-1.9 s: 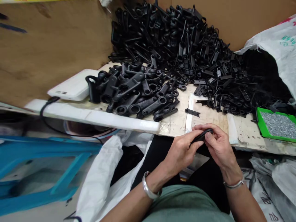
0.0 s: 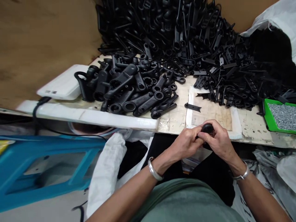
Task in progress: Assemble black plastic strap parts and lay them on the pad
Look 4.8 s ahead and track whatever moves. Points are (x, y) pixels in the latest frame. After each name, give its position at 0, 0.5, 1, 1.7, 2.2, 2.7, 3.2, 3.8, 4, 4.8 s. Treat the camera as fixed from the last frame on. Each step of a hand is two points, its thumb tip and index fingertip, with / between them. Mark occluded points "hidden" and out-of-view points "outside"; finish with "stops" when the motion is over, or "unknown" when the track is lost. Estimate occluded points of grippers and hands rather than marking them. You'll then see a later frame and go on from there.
black plastic strap with ring end: (206, 129) (140, 78) hidden hidden hidden hidden hidden hidden hidden hidden
flat black notched cover strip: (192, 107) (189, 106) (221, 120) (237, 125) (217, 114) (220, 108) hidden hidden hidden hidden
black plastic strap with ring end: hidden hidden hidden (223, 91) (214, 111) (217, 110) (215, 118) (216, 121) (218, 123) (220, 125)
left hand: (203, 139)/(208, 141) (143, 83)/(139, 74) (195, 89)/(200, 88) (222, 84)/(224, 85) (216, 106)/(214, 105) (220, 114)/(218, 108) (217, 121)/(221, 114) (221, 126)/(224, 121) (222, 128)/(229, 121) (218, 132)/(225, 123)
right hand: (198, 132)/(201, 129) (193, 112)/(192, 110) (224, 122)/(218, 120) (237, 127)/(231, 125) (221, 114)/(219, 110) (221, 113)/(220, 109) (221, 114)/(218, 108) (221, 119)/(218, 114) (222, 122)/(219, 115) (221, 124)/(218, 118)

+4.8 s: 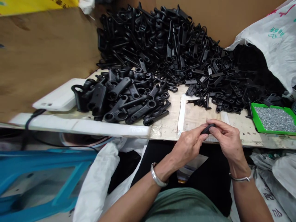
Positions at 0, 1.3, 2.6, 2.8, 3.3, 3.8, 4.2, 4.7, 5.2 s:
black plastic strap with ring end: (208, 129) (200, 124) (205, 133) (211, 137) (213, 141) (206, 129) (198, 128) (167, 112) (155, 107)
left hand: (206, 135)/(212, 127) (211, 130)/(208, 121) (206, 139)/(204, 125) (208, 140)/(208, 138) (210, 145)/(210, 146) (207, 138)/(200, 117) (204, 130)/(196, 116) (168, 118)/(171, 109) (141, 99)/(153, 83)
right hand: (208, 127)/(206, 122) (210, 129)/(208, 125) (212, 137)/(213, 131) (213, 139)/(213, 135) (211, 140)/(213, 135) (215, 130)/(214, 129) (205, 135)/(206, 137) (204, 116)/(204, 116) (216, 109)/(213, 103)

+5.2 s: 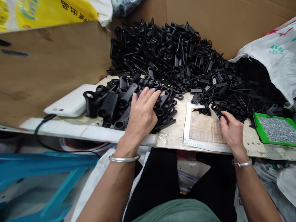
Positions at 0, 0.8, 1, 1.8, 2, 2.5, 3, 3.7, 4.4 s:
black plastic strap with ring end: (166, 117) (149, 109) (149, 109) (149, 109) (149, 109) (149, 109) (149, 109) hidden hidden
black plastic strap with ring end: (217, 112) (186, 136) (193, 135) (196, 137) (195, 134) (199, 138) (199, 141) (150, 105) (143, 107)
flat black notched cover strip: hidden (207, 111) (207, 128) (197, 131) (197, 129) hidden hidden hidden hidden
left hand: (152, 108)/(163, 93) (187, 129)/(191, 132) (195, 132)/(199, 132) (199, 133)/(202, 129) (201, 135)/(201, 128) (202, 143)/(204, 133) (200, 146)/(205, 143) (151, 107)/(154, 101) (169, 122)/(175, 118)
right hand: (221, 118)/(218, 112) (208, 111)/(204, 110) (212, 131)/(209, 128) (205, 141)/(194, 132) (207, 142)/(195, 134) (204, 131)/(201, 125) (201, 136)/(199, 133) (213, 117)/(212, 111) (194, 107)/(190, 105)

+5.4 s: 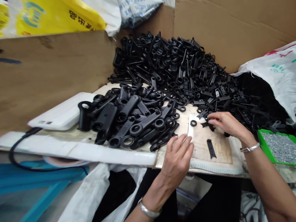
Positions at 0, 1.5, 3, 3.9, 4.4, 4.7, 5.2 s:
left hand: (187, 149)/(193, 146) (193, 148)/(194, 145) stops
right hand: (209, 123)/(205, 121) (218, 135)/(219, 132) (210, 119)/(207, 117) (210, 99)/(208, 100) (207, 108)/(204, 109) (203, 109)/(199, 107) (204, 110)/(199, 107)

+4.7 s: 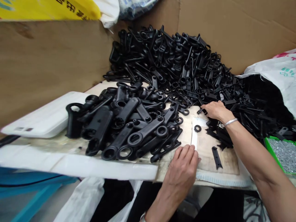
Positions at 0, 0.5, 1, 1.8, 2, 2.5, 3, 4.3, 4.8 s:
small black plastic ring: (197, 128) (197, 128) (197, 128) (197, 128) (197, 128) (197, 128) (197, 128) (202, 124) hidden
left hand: (198, 157)/(198, 154) (198, 157)/(198, 155) (197, 157)/(198, 155) (197, 157)/(198, 155) (198, 158)/(198, 156) (199, 158)/(198, 157) (203, 150)/(203, 144) unknown
right hand: (208, 112)/(203, 111) (208, 114)/(203, 110) (205, 113)/(200, 105) (206, 112)/(200, 112) (206, 111)/(203, 114) (231, 108)/(232, 103) (237, 122)/(228, 117) (213, 120)/(208, 123) (260, 134)/(252, 130)

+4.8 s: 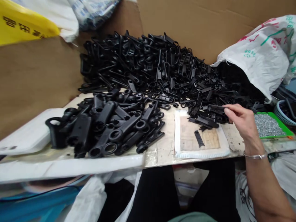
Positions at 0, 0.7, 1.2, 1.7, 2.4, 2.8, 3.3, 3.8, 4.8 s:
flat black notched cover strip: (217, 108) (222, 141) (225, 141) (234, 131) (213, 126) (210, 131) hidden hidden hidden
black plastic strap with ring end: hidden hidden hidden (213, 115) (209, 129) (205, 139) (206, 146) (209, 145) (194, 151)
right hand: (226, 110)/(222, 107) (231, 148)/(223, 141) (228, 145)/(223, 140) (233, 138)/(234, 130) (210, 133)/(212, 125) (207, 139)/(211, 133) (211, 143)/(206, 130) (211, 145)/(206, 136) (206, 145)/(201, 146)

